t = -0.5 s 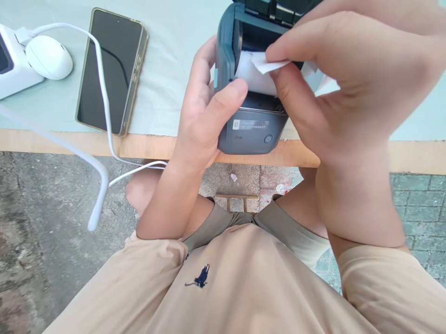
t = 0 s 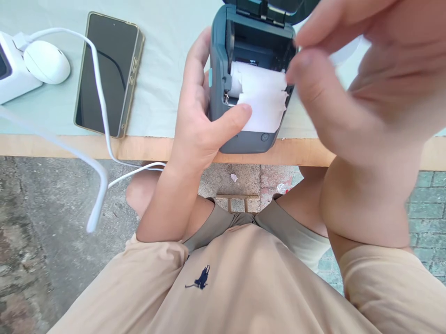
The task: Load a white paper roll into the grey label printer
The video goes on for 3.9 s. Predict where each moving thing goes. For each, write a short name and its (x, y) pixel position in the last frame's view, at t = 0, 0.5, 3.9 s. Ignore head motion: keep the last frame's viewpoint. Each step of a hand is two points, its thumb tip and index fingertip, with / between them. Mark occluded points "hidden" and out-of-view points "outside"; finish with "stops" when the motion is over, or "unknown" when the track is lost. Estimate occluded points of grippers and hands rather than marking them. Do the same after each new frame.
grey label printer: (251, 85) (253, 82) (255, 73)
left hand: (207, 56)/outside (250, 125)/(240, 46) (208, 42)/(221, 26)
right hand: (303, 68)/(278, 72) (335, 53)/(296, 56) unknown

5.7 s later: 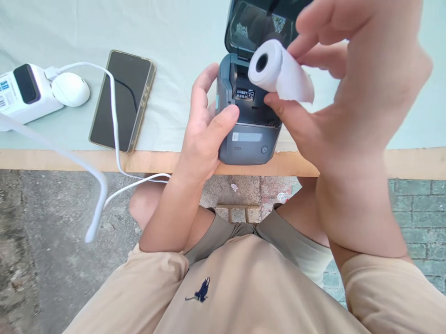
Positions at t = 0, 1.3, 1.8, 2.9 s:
white paper roll with narrow core: (279, 71) (258, 115) (257, 137) (252, 150)
left hand: (234, 97)/(227, 67) (253, 145)/(233, 65) (251, 154)/(231, 59) (213, 84)/(242, 81)
right hand: (282, 92)/(286, 40) (335, 55)/(323, 8) (281, 120)/(275, 108) (289, 101)/(272, 58)

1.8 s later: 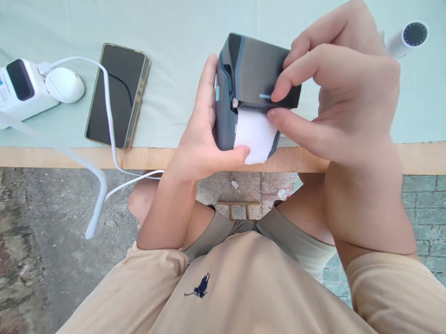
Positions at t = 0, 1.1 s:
white paper roll with narrow core: (254, 132) (249, 145)
left hand: (247, 149)/(225, 49) (205, 75)/(236, 72)
right hand: (277, 113)/(272, 100) (284, 91)/(267, 45)

